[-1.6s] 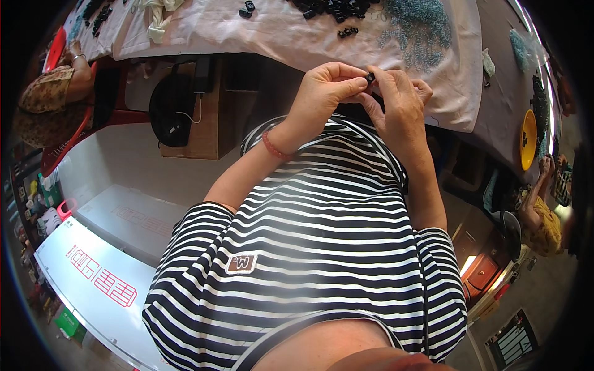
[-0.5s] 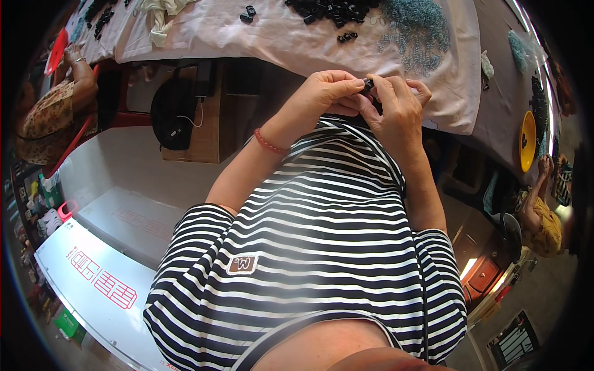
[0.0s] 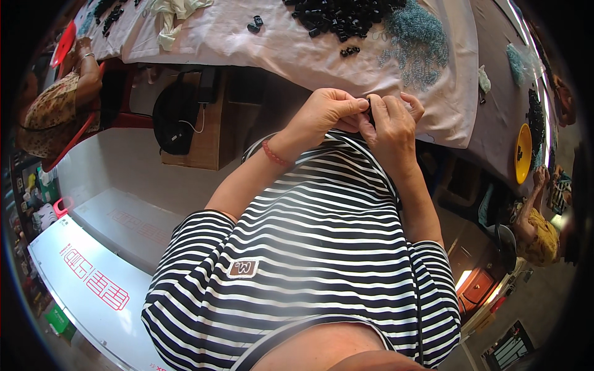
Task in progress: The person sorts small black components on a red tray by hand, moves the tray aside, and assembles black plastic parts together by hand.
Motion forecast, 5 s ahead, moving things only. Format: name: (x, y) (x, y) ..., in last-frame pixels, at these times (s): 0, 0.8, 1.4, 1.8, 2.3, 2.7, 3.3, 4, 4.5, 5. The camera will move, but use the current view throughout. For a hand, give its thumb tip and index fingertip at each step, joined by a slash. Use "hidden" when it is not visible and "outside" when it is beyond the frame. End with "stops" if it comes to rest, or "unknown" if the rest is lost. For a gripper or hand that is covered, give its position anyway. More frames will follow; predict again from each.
small black plastic part: (368, 105) (367, 99) (342, 55) (318, 47) (293, 44) hidden hidden hidden hidden (243, 29)
left hand: (363, 101)/(364, 112) (360, 95)/(356, 97) (337, 60)/(341, 54) (304, 38)/(326, 42) (278, 26)/(298, 32) (268, 29)/(247, 21) (254, 19)/(243, 26) (250, 16)/(241, 7) (257, 18)/(251, 5) (317, 33)/(308, 28)
right hand: (360, 115)/(368, 99) (361, 110)/(366, 88) (358, 91)/(362, 71) (366, 82)/(362, 69) (366, 77)/(361, 65) stops

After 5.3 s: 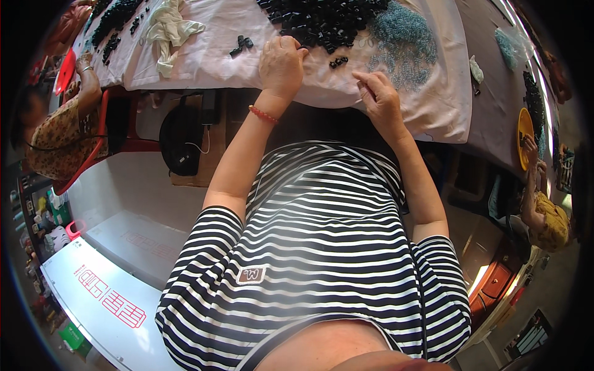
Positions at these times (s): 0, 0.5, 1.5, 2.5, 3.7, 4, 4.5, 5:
small black plastic part: (303, 47) hidden hidden (352, 76) (352, 78) stops
left hand: (306, 51)/(295, 47) (356, 79)/(354, 70) (354, 78)/(352, 72) (348, 73)/(353, 69) (350, 81)/(350, 77) stops
right hand: (359, 85)/(355, 75) (362, 68)/(364, 59) (386, 57)/(382, 56) (367, 69)/(364, 66) (359, 64)/(356, 53) (347, 48)/(355, 46) (349, 50)/(355, 50) (352, 49)/(359, 50)

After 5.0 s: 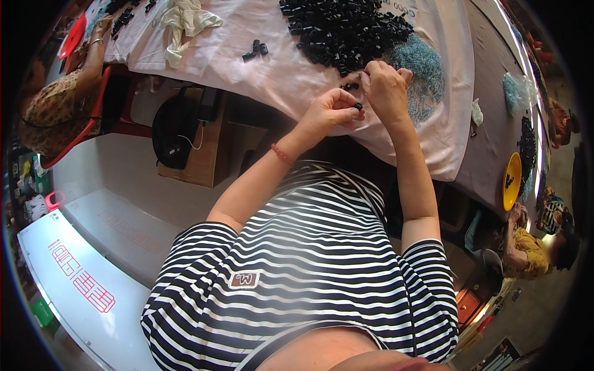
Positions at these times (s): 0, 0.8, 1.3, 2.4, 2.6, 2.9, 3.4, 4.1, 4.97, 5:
small black plastic part: (358, 107) (360, 116) (361, 118) (359, 124) (357, 120) (359, 122) (357, 126) (358, 127) (359, 120) (357, 118)
left hand: (357, 110)/(356, 105) (358, 119)/(360, 114) (358, 121)/(361, 116) (358, 128)/(359, 124) (353, 125)/(354, 122) (352, 125)/(353, 123) (354, 121)/(356, 126) (355, 121)/(354, 133) (353, 115)/(357, 118) (352, 113)/(357, 114)
right hand: (362, 73)/(368, 75) (370, 111)/(372, 114) (367, 114)/(369, 117) (363, 121)/(363, 120) (356, 133)/(360, 120) (356, 134)/(361, 117) (350, 137)/(356, 123) (352, 135)/(361, 127) (354, 129)/(362, 114) (354, 128)/(362, 111)

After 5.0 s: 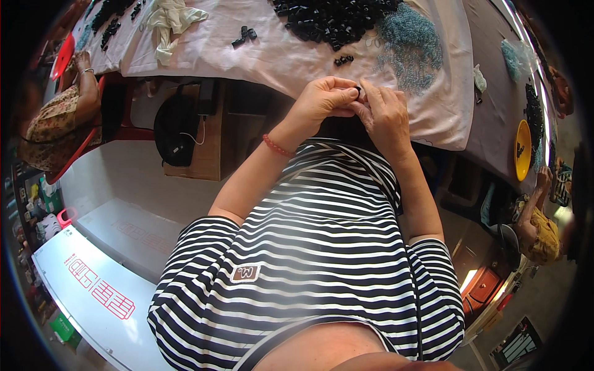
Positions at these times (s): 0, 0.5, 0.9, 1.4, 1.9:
left hand: (351, 87)/(357, 89) (329, 35)/(329, 38) (326, 28)/(327, 24) (324, 29)/(323, 24) (327, 31)/(321, 28)
right hand: (355, 103)/(361, 85) (368, 92)/(366, 80) stops

